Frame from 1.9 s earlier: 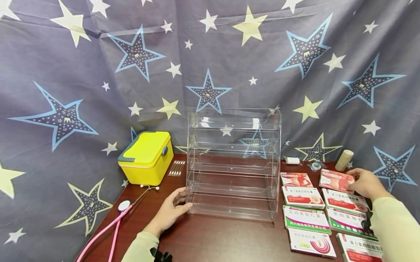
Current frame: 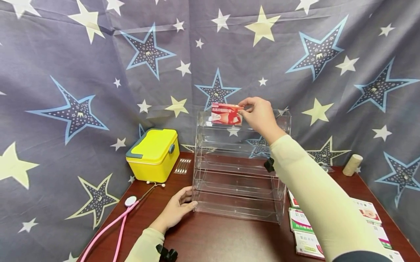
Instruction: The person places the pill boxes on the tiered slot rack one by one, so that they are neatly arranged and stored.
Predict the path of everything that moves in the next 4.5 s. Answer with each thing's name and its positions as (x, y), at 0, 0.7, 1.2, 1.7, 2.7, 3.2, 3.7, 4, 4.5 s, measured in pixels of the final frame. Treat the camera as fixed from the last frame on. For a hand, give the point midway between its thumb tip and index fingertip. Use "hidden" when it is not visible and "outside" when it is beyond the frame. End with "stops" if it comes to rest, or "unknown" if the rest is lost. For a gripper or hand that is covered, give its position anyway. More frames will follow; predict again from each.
red pill box: (226, 114) (218, 115) stops
red pill box: (303, 182) (303, 182) (303, 182) (303, 182) (303, 182) (303, 182) (306, 180) (307, 180) (315, 163)
right hand: (235, 109) (226, 110) (229, 111) (290, 131) (309, 180) (309, 180) (313, 180) (314, 179) (325, 158)

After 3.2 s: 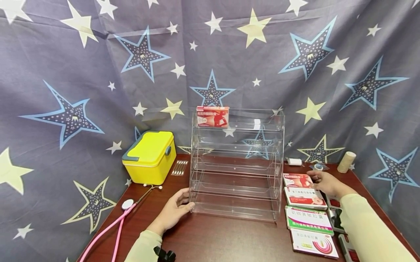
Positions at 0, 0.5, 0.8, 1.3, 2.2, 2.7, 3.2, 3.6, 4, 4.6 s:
red pill box: (298, 180) (301, 178) (302, 178) (310, 161) (271, 97) (264, 115) stops
right hand: (304, 179) (308, 178) (309, 177) (319, 156) (284, 96) (274, 108) (274, 109) (274, 109) (277, 110) (325, 160)

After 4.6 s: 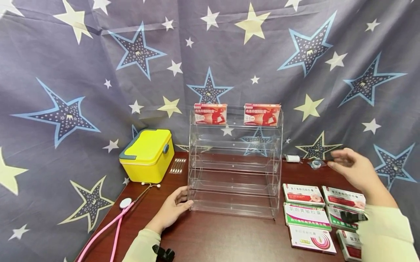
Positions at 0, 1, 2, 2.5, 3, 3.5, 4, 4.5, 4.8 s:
white and red pill box: (345, 199) (345, 199) (348, 199) (349, 198) (344, 191) (347, 152) (271, 123) (221, 132) (213, 134)
right hand: (323, 158) (348, 189) (352, 197) (356, 195) (361, 187) (362, 160) (290, 125) (233, 127) (225, 129)

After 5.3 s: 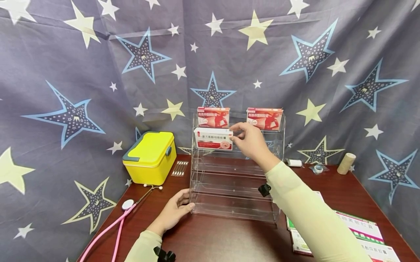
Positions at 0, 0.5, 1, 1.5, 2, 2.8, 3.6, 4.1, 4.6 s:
white and red pill box: (318, 196) (318, 196) (318, 196) (318, 196) (318, 196) (308, 198) (310, 193) (322, 172) (306, 117)
right hand: (225, 134) (226, 134) (226, 134) (273, 143) (307, 179) (310, 197) (313, 192) (331, 173) (319, 126)

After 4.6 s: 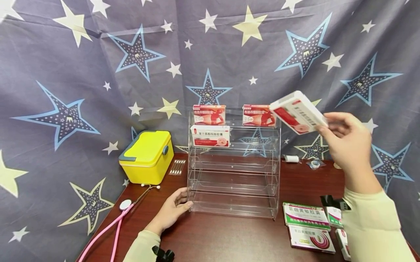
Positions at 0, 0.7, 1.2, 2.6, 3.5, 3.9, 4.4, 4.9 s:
white and red pill box: (299, 113) (256, 133) (254, 135) stops
white and green pill box: (335, 216) (335, 216) (335, 216) (335, 216) (335, 216) (350, 217) (352, 218) (322, 196)
right hand: (314, 122) (268, 126) (266, 127) (269, 129) (349, 210) (355, 219) (357, 218) unknown

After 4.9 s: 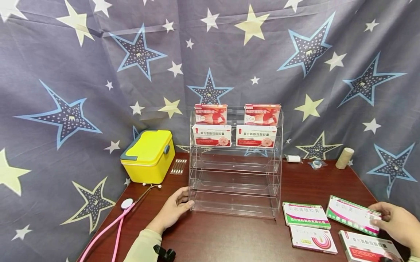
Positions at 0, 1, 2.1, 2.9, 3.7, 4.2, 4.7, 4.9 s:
white and green pill box: (326, 198) (266, 153) (213, 158) stops

